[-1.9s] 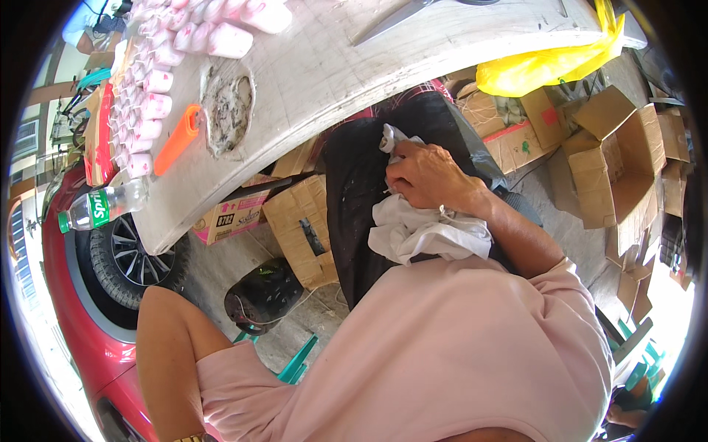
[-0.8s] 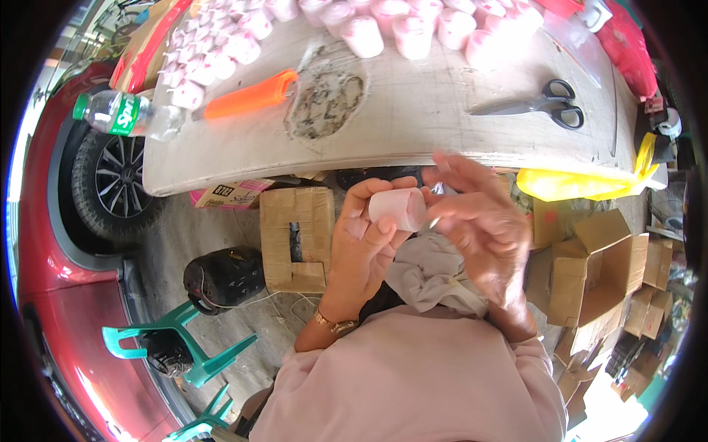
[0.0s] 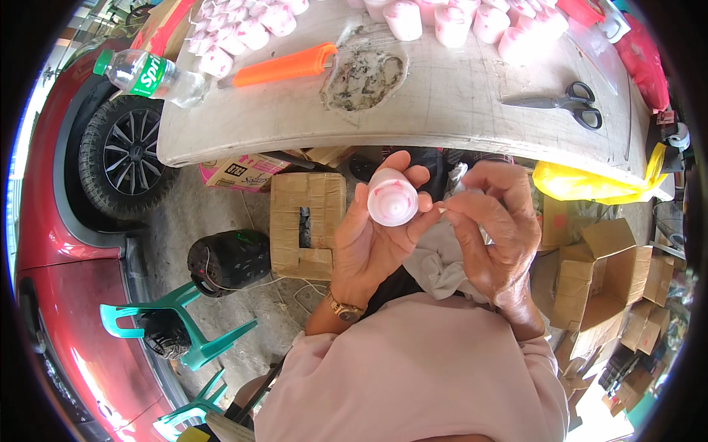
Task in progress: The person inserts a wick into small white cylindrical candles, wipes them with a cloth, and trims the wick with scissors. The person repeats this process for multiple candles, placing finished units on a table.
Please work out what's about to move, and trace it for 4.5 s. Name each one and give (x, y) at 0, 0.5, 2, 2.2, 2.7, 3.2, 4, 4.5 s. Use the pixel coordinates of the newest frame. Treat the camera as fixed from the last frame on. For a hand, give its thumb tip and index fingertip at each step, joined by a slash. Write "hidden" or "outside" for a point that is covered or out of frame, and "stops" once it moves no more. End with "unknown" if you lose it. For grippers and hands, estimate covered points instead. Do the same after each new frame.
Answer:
small pink-white cylindrical candle: (392, 199) (399, 195) (418, 209) (423, 213) (414, 211) (418, 215) (422, 200) (413, 207)
white wick string: (441, 210) (438, 208) (435, 197) (440, 197) (449, 212) (447, 212) (425, 135) (377, 167)
left hand: (346, 183)/(397, 152) (371, 197)/(391, 148) (429, 225)/(434, 182) (430, 230)/(436, 186) (437, 232)/(423, 189) (439, 238)/(427, 194) (393, 177)/(422, 160) (404, 167)/(429, 182)
right hand: (455, 207)/(457, 196) (445, 208)/(449, 197) (451, 232)/(443, 201) (454, 212)/(446, 199) (460, 217)/(462, 206) (464, 215)/(459, 204) (444, 229)/(449, 225) (517, 264)/(517, 260)

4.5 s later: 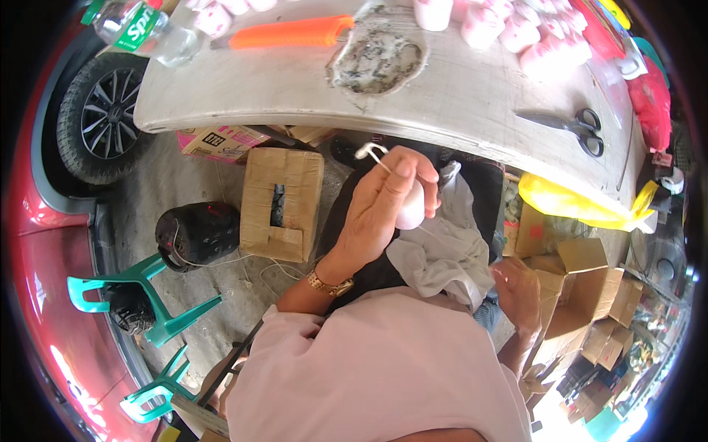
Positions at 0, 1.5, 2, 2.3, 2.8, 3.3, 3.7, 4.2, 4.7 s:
small pink-white cylindrical candle: (409, 206) (421, 253) (395, 238) (407, 220) (390, 214) (393, 212) (397, 210) (400, 206) (393, 204)
white wick string: (376, 157) (462, 208) (458, 201) (407, 128) (397, 146) (446, 192) (452, 191) (451, 191) (443, 180)
left hand: (407, 162)/(429, 181) (428, 230)/(430, 255) (421, 206)/(437, 194) (397, 172)/(421, 180) (380, 155)/(407, 171) (428, 198)/(435, 204) (441, 202)/(446, 190) (444, 203)/(441, 196) (433, 189)/(427, 185)
right hand: (496, 271)/(497, 267) (479, 203)/(486, 204) (499, 196)/(497, 193) (439, 226)/(428, 213) (427, 265)/(419, 256) (460, 188)/(465, 173) (452, 203)/(463, 202) (456, 192)/(463, 186) (452, 190)/(459, 182)

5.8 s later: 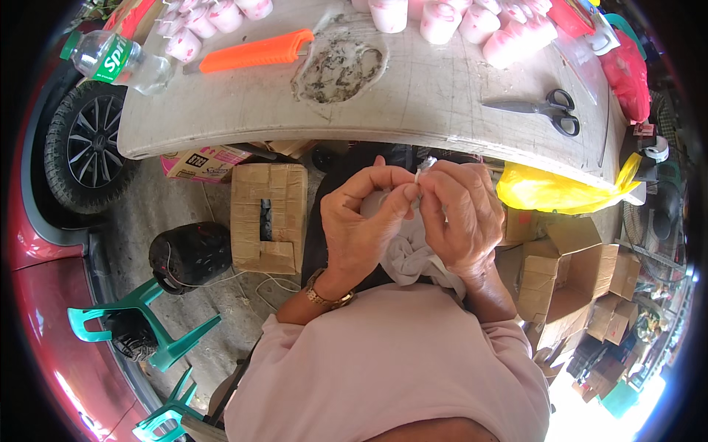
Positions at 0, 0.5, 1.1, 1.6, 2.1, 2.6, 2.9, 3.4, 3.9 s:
small pink-white cylindrical candle: (375, 204) (374, 217) (373, 216) (377, 224) (385, 211) (395, 196) (352, 161) (324, 169) (339, 181)
white wick string: (417, 180) (425, 195) (431, 190) (432, 193) (423, 190) (433, 127) (403, 199) (380, 212) (346, 172)
left hand: (411, 189)/(412, 185) (413, 201)/(422, 192) (410, 202)/(428, 188) (411, 205)/(429, 193) (393, 197)/(403, 198) (455, 225)/(348, 100) (392, 184)/(359, 111) (368, 161)/(338, 142) (386, 177)/(370, 186)
right hand: (422, 183)/(428, 171) (429, 196)/(437, 180) (440, 189)/(442, 176) (449, 184)/(452, 173) (450, 183)/(451, 171) (408, 213)/(398, 200) (419, 207)/(419, 207) (473, 157)/(433, 121) (431, 165)/(391, 150)

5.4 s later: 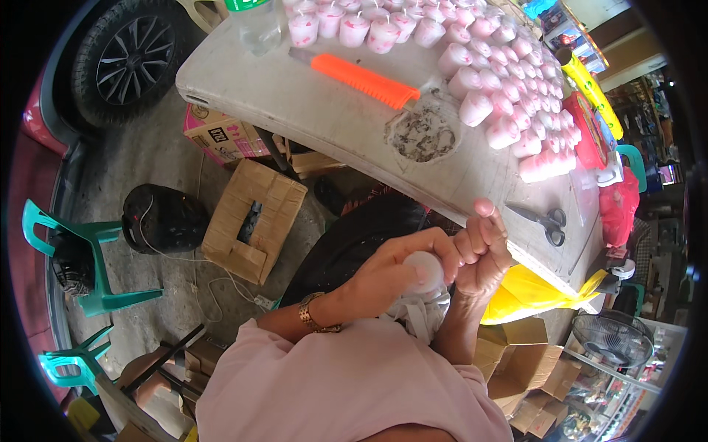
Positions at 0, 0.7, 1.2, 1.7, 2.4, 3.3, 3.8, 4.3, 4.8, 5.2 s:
small pink-white cylindrical candle: (423, 273) (432, 285) (240, 201) (332, 224) (429, 243) (440, 242) (441, 238) (443, 245) (442, 244) (446, 255)
white wick string: (460, 259) (405, 222) (350, 187) hidden hidden (443, 242) stops
black-handled scissors: (542, 220) (542, 220) (542, 220) (536, 216) (559, 259) (557, 256) (529, 242) (573, 310) (598, 319) (550, 280)
left hand: (427, 278)/(452, 270) (440, 291)/(452, 290) (284, 215)/(264, 177) (361, 238)/(357, 204) (450, 259)/(447, 236) (457, 253)/(447, 241) (455, 240)/(446, 230) (455, 237)/(450, 231) (459, 235)/(450, 231) (458, 257)/(451, 243)
right hand: (490, 222)/(476, 198) (472, 217)/(460, 204) (484, 188)/(470, 179) (549, 231)/(550, 210) (549, 259)/(556, 248) (546, 246)/(544, 236) (508, 247)/(520, 236) (552, 269)/(546, 251) (571, 290)/(565, 269) (535, 285)/(530, 261)

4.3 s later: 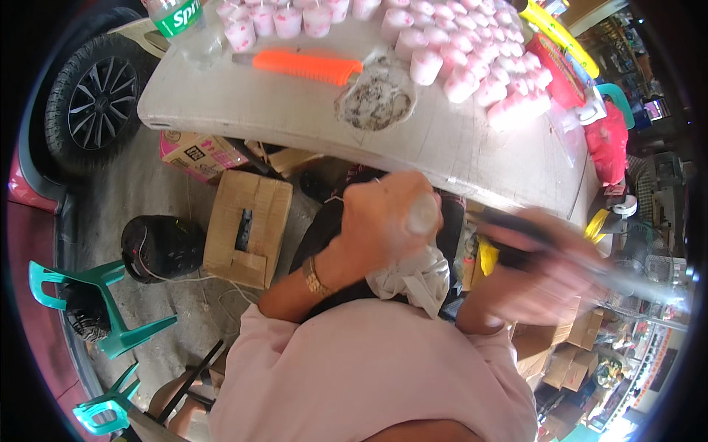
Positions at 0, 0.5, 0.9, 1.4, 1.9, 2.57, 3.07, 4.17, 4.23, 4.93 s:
small pink-white cylindrical candle: (420, 214) (418, 214) (425, 224) (425, 223) (420, 217) (398, 218) (358, 226) (337, 202) (339, 201) (344, 197)
white wick string: (421, 213) (420, 214) (421, 215) (422, 216) (422, 217) hidden hidden (365, 164) (370, 164) (379, 168)
black-handled scissors: (570, 260) (604, 265) (538, 230) (554, 228) (575, 247) (487, 184) (382, 256) (414, 244) (417, 245) (413, 241)
left hand: (432, 205)/(423, 199) (435, 202)/(422, 198) (439, 224)/(426, 212) (437, 242)/(438, 222) (435, 243)/(428, 225) (409, 230)/(408, 202) (361, 239)/(359, 206) (327, 176)/(373, 141) (329, 180)/(382, 142) (334, 163)/(398, 142)
right hand: (534, 216)/(526, 199) (566, 237)/(557, 215) (519, 238)/(510, 213) (520, 225)/(513, 195) (542, 235)/(521, 213) (475, 188)/(462, 180) (403, 292)/(369, 269) (411, 294)/(405, 241) (416, 293)/(410, 242) (413, 290)/(404, 241)

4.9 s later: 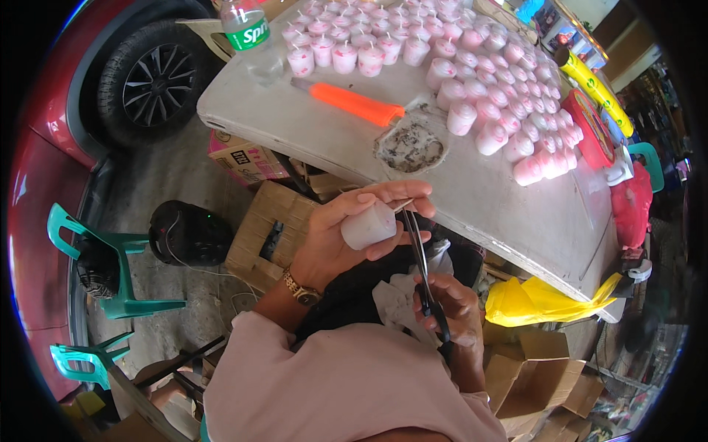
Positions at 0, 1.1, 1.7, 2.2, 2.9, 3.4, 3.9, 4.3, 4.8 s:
small pink-white cylindrical candle: (368, 225) (379, 240) (373, 223) (415, 250) (570, 188) (582, 173) (475, 42) (446, 49) (446, 49)
white wick string: (403, 206) (407, 224) (363, 179) (384, 192) (352, 207) (367, 198) (363, 221) (388, 231) (426, 245)
black-handled scissors: (425, 278) (421, 261) (519, 224) (535, 215) stops
left hand: (364, 194)/(425, 186) (376, 216)/(430, 209) (378, 229)/(387, 172) (420, 269)/(427, 193) (365, 232)/(373, 224) (384, 234)/(393, 228) (397, 252)/(407, 242) (396, 247)/(406, 238) (423, 257)/(439, 248)
right hand: (416, 323)/(417, 277) (421, 316)/(414, 267) (534, 254)/(538, 225) (432, 273)/(445, 240) (567, 185)/(576, 181) (581, 173)/(591, 168) (475, 38)/(488, 33) (498, 48)/(490, 44) (426, 264)/(425, 245)

